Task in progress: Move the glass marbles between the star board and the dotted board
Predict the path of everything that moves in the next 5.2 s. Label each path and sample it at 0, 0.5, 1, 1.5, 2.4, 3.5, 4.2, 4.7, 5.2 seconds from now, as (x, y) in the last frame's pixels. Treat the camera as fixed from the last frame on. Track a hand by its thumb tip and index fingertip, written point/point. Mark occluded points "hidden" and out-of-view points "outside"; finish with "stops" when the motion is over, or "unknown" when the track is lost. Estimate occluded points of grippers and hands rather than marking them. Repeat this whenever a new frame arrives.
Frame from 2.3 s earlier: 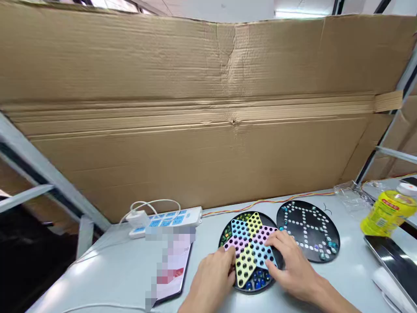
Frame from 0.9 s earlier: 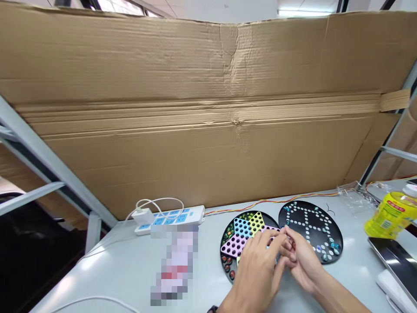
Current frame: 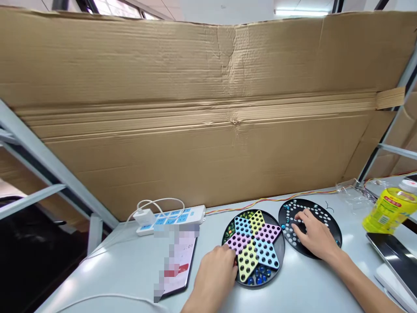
star checkers board: (253, 248) (253, 248) (253, 248) (253, 248) (253, 248) (253, 248) (251, 246) (244, 242) (244, 244)
left hand: (227, 265)/(232, 268) (222, 266)/(231, 265) (221, 267)/(232, 268) (271, 259)/(284, 252) (222, 256)/(221, 255) (275, 256)/(284, 256) (251, 264)/(252, 237) (247, 268)/(252, 267) (245, 271)/(251, 273)
right hand: (295, 224)/(296, 224) (314, 208)/(303, 215) (315, 207)/(304, 215) (271, 233)/(264, 245) (296, 227)/(297, 229) (276, 230)/(272, 250) (301, 219)/(303, 225) (258, 272)/(260, 264) (256, 276)/(257, 276)

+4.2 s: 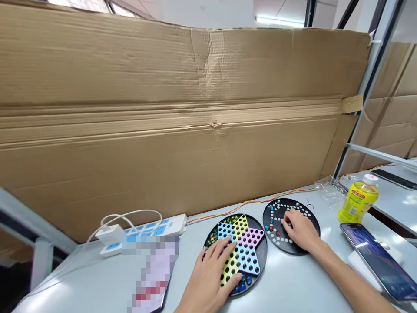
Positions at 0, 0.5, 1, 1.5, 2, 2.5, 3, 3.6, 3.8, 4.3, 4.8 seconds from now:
star checkers board: (235, 253) (227, 249) (226, 253) stops
blue glass marbles: (243, 283) hidden hidden hidden (233, 262) (265, 257) (270, 248) (276, 236) stops
left hand: (237, 272)/(237, 243) (231, 277)/(238, 274) (230, 280)/(237, 281) (229, 279)/(237, 276) (227, 270)/(231, 268) (241, 249)/(249, 251) (236, 279)/(237, 286) (245, 276)/(247, 282) (246, 278)/(245, 284) (239, 263)/(248, 257) (237, 268)/(242, 271)
right hand: (285, 219)/(287, 224) (243, 279)/(245, 269) (242, 283)/(243, 282) (244, 279)/(243, 280) (236, 262)/(238, 263) (250, 233)/(254, 246) (281, 221)/(279, 226) (255, 274)/(254, 280) (257, 273)/(254, 279) (245, 251)/(245, 266) (262, 223)/(268, 230)

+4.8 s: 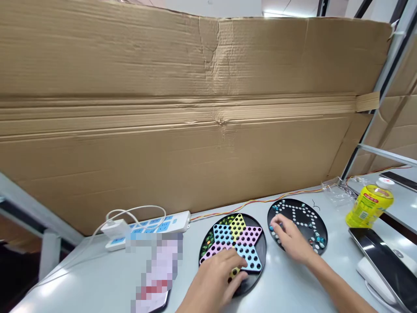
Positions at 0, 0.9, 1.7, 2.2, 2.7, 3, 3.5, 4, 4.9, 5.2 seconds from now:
yellow glass marbles: (226, 221) (226, 221) (226, 221) (226, 221) (226, 221) hidden hidden hidden hidden (282, 218)
left hand: (242, 270)/(247, 273) (229, 289)/(236, 291) (231, 277)/(239, 281) (237, 271)/(242, 273) (251, 261)/(261, 258) (224, 226)/(230, 222) (229, 219)/(232, 221) (226, 222)/(232, 220) (265, 227)/(269, 222) (229, 216)/(232, 217)
right hand: (268, 225)/(273, 232) (279, 226)/(278, 226) (254, 241)/(252, 249) (257, 240)/(252, 247) (265, 237)/(268, 251) (280, 209)/(288, 215) (280, 208)/(282, 215) (276, 208)/(280, 217) (261, 211)/(260, 221) (280, 203)/(281, 209)

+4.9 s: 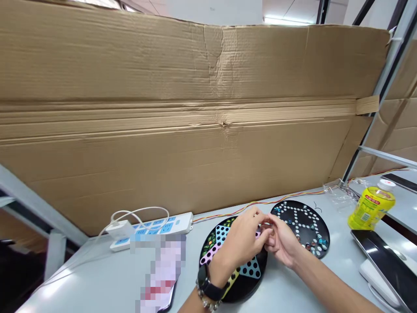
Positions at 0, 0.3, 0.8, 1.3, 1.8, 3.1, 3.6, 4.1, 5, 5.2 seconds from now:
yellow glass marbles: hidden (284, 219) (285, 215) (281, 219) hidden (278, 227) hidden hidden (279, 232) (278, 229)
left hand: (268, 228)/(272, 223) (231, 217)/(235, 218) (229, 220)/(232, 222) (229, 222)/(233, 218) (274, 229)/(278, 230) (231, 219)/(235, 218) (275, 229)/(284, 228) (223, 220)/(221, 223) (272, 227)/(274, 230) (271, 228)/(271, 228)
right hand: (263, 212)/(262, 222) (282, 204)/(283, 211) (286, 203)/(284, 207) (282, 204)/(280, 211) (267, 213)/(268, 223) (275, 211)/(271, 219) (268, 215)/(271, 229) (287, 208)/(294, 218) unknown

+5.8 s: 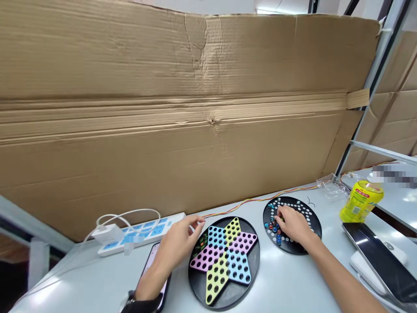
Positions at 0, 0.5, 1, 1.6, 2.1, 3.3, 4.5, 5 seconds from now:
green glass marbles: (202, 241) (202, 241) (202, 241) (202, 241) (269, 244) (262, 252) (263, 246) (261, 252)
left hand: (203, 223)/(205, 224) (201, 244)/(204, 241) (200, 242)/(204, 245) (252, 249)/(256, 250) (196, 235)/(200, 239) (248, 245)/(254, 244) (217, 234)/(219, 233) (250, 248)/(260, 247)
right hand: (278, 215)/(280, 220) (275, 211)/(278, 215) (271, 210)/(276, 217) (248, 230)/(248, 250) (255, 222)/(261, 235) (250, 232)/(254, 247) (252, 225)/(255, 240) (250, 229)/(253, 245)

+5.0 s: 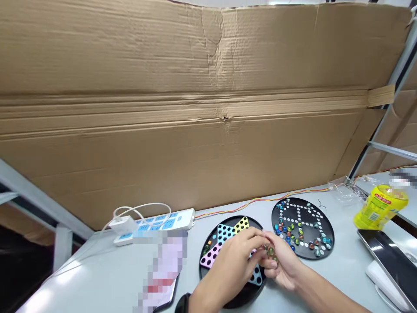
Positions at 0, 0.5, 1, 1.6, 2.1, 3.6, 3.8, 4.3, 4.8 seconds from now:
green glass marbles: (270, 253) (274, 243) (274, 244) (275, 243) (273, 245) (293, 219) (292, 221) (290, 229) hidden
small orange marble: (210, 243) (210, 243) hidden hidden hidden hidden (225, 222) (257, 243) (284, 212)
left hand: (260, 248)/(271, 248) (197, 249)/(209, 250) (205, 243)/(215, 246) (206, 239)/(213, 244) (226, 225)/(228, 227) (214, 232)/(216, 235) (227, 220)/(226, 224) (256, 241)/(257, 246) (248, 229)/(249, 224)
right hand: (260, 228)/(262, 245) (265, 221)/(267, 236) (265, 222)/(266, 237) (267, 220)/(266, 236) (267, 222)/(263, 236) (290, 215)/(289, 215) (285, 213)/(283, 210) (254, 246)/(247, 243) (283, 213)/(279, 215)

